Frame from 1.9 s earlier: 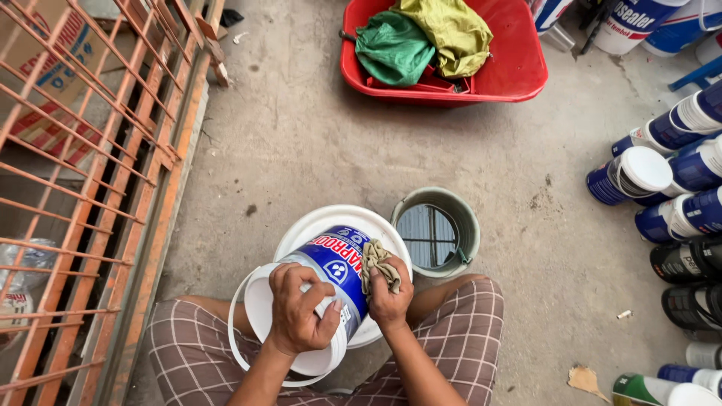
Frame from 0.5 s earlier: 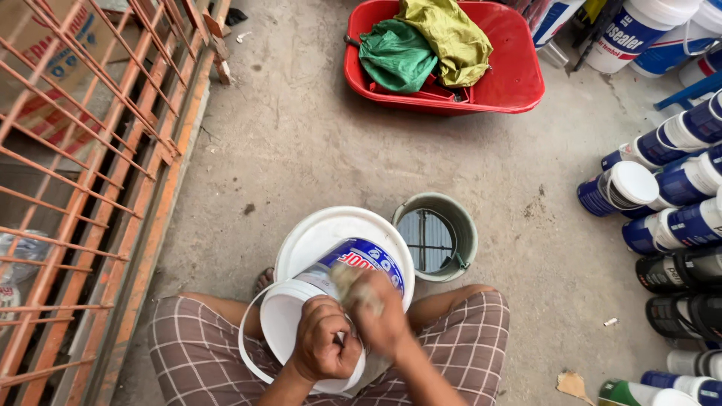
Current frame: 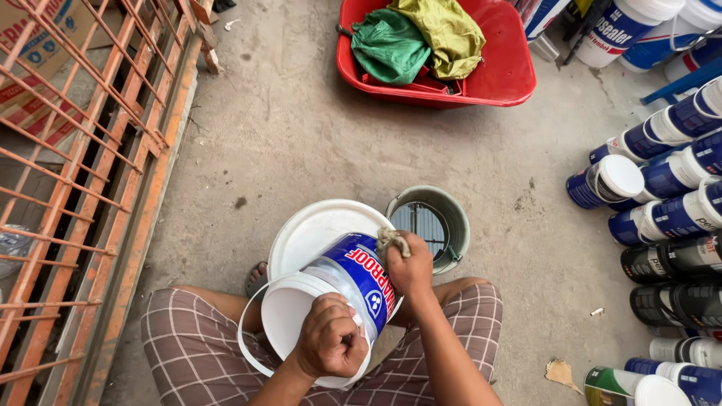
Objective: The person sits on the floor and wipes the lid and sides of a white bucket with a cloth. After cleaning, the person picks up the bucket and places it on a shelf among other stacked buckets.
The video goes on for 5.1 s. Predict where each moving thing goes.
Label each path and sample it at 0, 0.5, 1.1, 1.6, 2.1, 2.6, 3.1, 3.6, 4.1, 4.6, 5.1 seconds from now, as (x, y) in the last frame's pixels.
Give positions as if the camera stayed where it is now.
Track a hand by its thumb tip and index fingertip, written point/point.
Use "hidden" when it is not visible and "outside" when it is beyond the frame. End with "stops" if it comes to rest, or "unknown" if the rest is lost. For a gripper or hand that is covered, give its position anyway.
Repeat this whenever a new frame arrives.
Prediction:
crumpled beige wiping cloth: (390, 244) (347, 288) (351, 284) (380, 242) (393, 265) (384, 244) (349, 292) (356, 262) (377, 246) (338, 285) (383, 247)
left hand: (355, 328)/(352, 330) (353, 333)/(351, 334) (358, 337)/(359, 339) (372, 337)/(371, 336) (356, 322)/(346, 314) (341, 317)/(338, 310) (338, 320)/(335, 315) (341, 321)/(341, 317) (332, 321)/(332, 319) (330, 321)/(330, 324) (338, 316)/(338, 318)
right hand: (394, 246)/(391, 244) (349, 300)/(346, 296) (351, 291)/(353, 291) (383, 242)/(380, 244) (399, 264)/(399, 261) (391, 247)/(391, 248) (355, 303)/(348, 299) (368, 264)/(363, 270) (382, 251)/(376, 252) (348, 302)/(343, 299) (387, 249)/(382, 248)

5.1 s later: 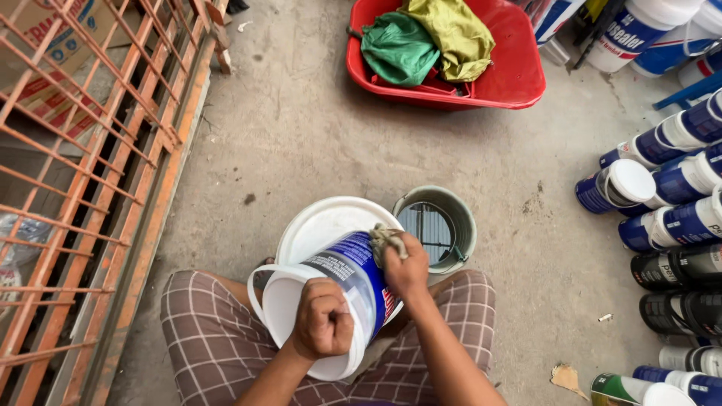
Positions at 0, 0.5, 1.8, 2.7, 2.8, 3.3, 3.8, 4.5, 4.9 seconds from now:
small white paint bucket with blue label: (332, 295) (330, 297) (326, 313) (334, 303) (333, 301) (325, 277) (326, 279) (322, 288) (328, 296)
crumpled beige wiping cloth: (386, 244) (352, 266) (354, 250) (369, 256) (371, 253) (373, 263) (343, 283) (358, 259) (374, 236)
left hand: (340, 307)/(340, 309) (337, 308)/(338, 308) (343, 316)/(326, 283) (357, 316)/(347, 297) (355, 305)/(343, 287) (363, 312)/(353, 307) (347, 317)/(345, 298) (358, 358)/(354, 332) (372, 371)/(372, 342)
right hand: (390, 245)/(385, 245) (364, 271)/(360, 266) (360, 250)/(358, 247) (375, 257)/(375, 253) (376, 256)/(376, 251) (377, 272)/(377, 267) (341, 299)/(334, 283) (362, 267)/(359, 259) (368, 236)/(364, 243)

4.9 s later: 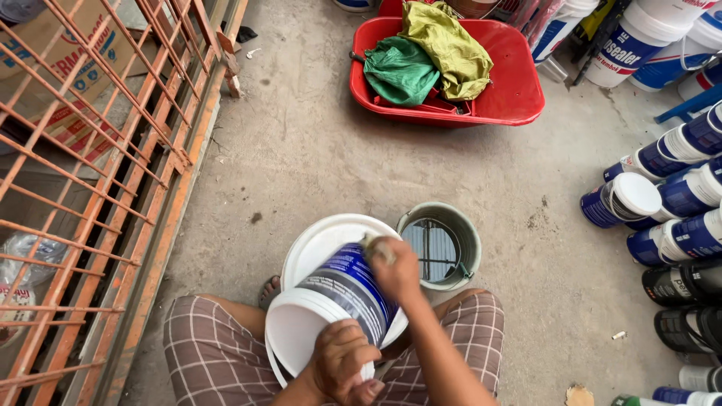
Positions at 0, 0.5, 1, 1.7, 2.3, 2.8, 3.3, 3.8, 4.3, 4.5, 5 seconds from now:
crumpled beige wiping cloth: (378, 249) (370, 262) (351, 304) (349, 290) (349, 291) (385, 245) (349, 283) (390, 261) (370, 272) (351, 296) (385, 256)
left hand: (377, 384)/(377, 355) (338, 301)/(328, 289) (343, 324)/(339, 308) (339, 321)/(333, 309) (345, 319)/(343, 312) (348, 321)/(344, 314) (352, 327)/(348, 322) (357, 318)/(346, 310) (348, 326)/(344, 319) (352, 326)/(349, 319) (351, 334)/(348, 329)
right hand: (372, 250)/(368, 256) (378, 264)/(370, 256) (359, 312)/(350, 307) (362, 293)/(357, 295) (352, 306)/(343, 297) (393, 244)/(386, 240) (358, 291)/(346, 282) (398, 261)/(392, 255) (379, 276)/(377, 283) (360, 306)/(349, 304) (392, 256)/(383, 254)

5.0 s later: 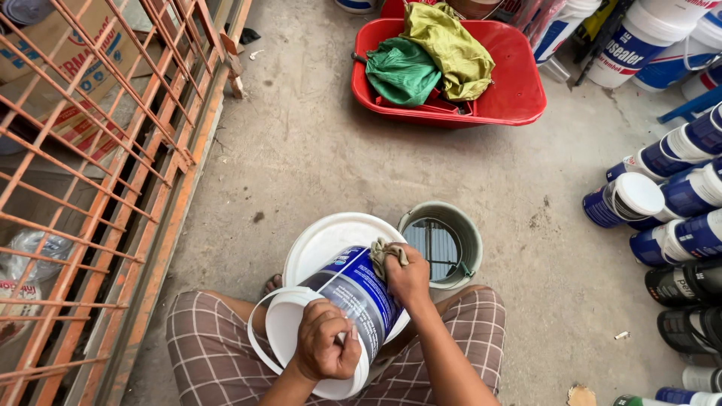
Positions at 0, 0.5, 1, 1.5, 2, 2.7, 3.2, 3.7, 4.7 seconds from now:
crumpled beige wiping cloth: (386, 256) (345, 291) (386, 254) (345, 285) (370, 258) (363, 251) (361, 251) (372, 249) (371, 264)
left hand: (351, 330)/(348, 325) (350, 324)/(349, 322) (351, 326)/(348, 323) (351, 320)/(348, 317) (351, 321)/(346, 315) (340, 309)/(339, 304) (339, 309)/(337, 304) (345, 309)/(343, 306) (344, 314)/(341, 309)
right hand: (392, 256)/(384, 254) (355, 302)/(344, 294) (391, 252)/(383, 261) (354, 294)/(345, 288) (377, 259)/(369, 253) (370, 249)/(361, 244) (370, 251)/(361, 245) (380, 248)/(372, 244) (379, 268)/(371, 263)

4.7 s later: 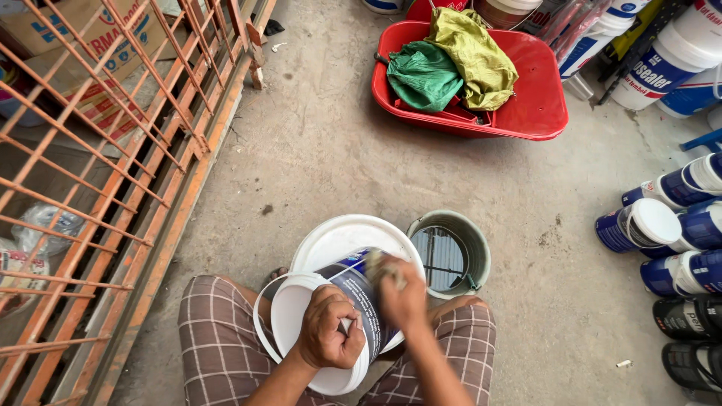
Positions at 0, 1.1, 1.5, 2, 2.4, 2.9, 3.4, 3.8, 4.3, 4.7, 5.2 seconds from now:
small white paint bucket with blue label: (337, 315) (342, 312) (342, 315) (346, 314) (347, 316) (351, 301) (348, 302) stops
crumpled beige wiping cloth: (381, 271) (356, 291) (358, 285) (389, 266) (408, 284) (369, 303) (406, 263) (388, 280) (400, 268) (394, 267) (380, 260)
left hand: (354, 321)/(352, 315) (352, 324)/(351, 319) (356, 327)/(354, 325) (344, 291)/(327, 277) (384, 361)/(358, 357) (363, 327)/(359, 314) (365, 338)/(360, 323) (375, 346)/(368, 330) (369, 351)/(362, 337) (369, 347)/(365, 335) (363, 339)/(357, 332)
right hand: (389, 275)/(381, 269) (362, 301)/(354, 298) (371, 291)/(361, 279) (395, 262)/(394, 252) (419, 282)/(416, 275) (370, 322)/(360, 310) (415, 266)/(410, 260) (396, 294)/(389, 283) (405, 263)/(395, 282) (399, 275)/(387, 282) (385, 266)/(383, 275)

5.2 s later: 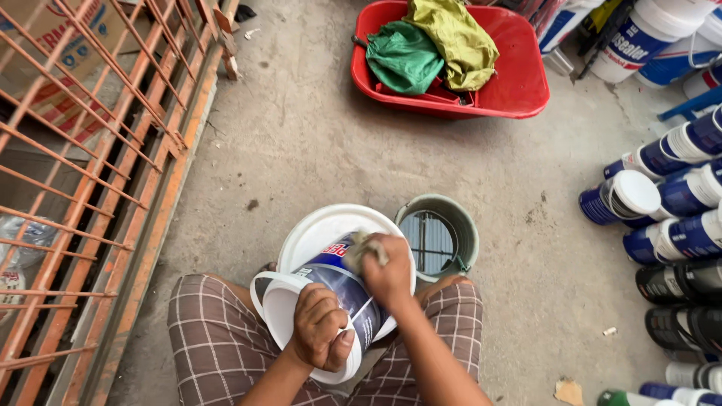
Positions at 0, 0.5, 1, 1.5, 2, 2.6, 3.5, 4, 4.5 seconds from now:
crumpled beige wiping cloth: (363, 250) (368, 246) (384, 249) (388, 275) (347, 306) (341, 298) (350, 273) (375, 245) (337, 291)
left hand: (348, 332)/(342, 326) (317, 325)/(321, 293) (354, 299)/(335, 300) (356, 334)/(337, 328) (346, 340)/(335, 341) (339, 333)/(329, 336) (353, 338)/(344, 340) (352, 338)/(342, 340) (352, 340)/(340, 346)
right hand: (369, 256)/(367, 265) (374, 249)/(371, 243) (394, 250)/(387, 245) (396, 278)/(393, 270) (354, 314)/(346, 309) (355, 303)/(349, 299) (354, 272)/(346, 278) (384, 245)/(378, 259) (348, 302)/(337, 301)

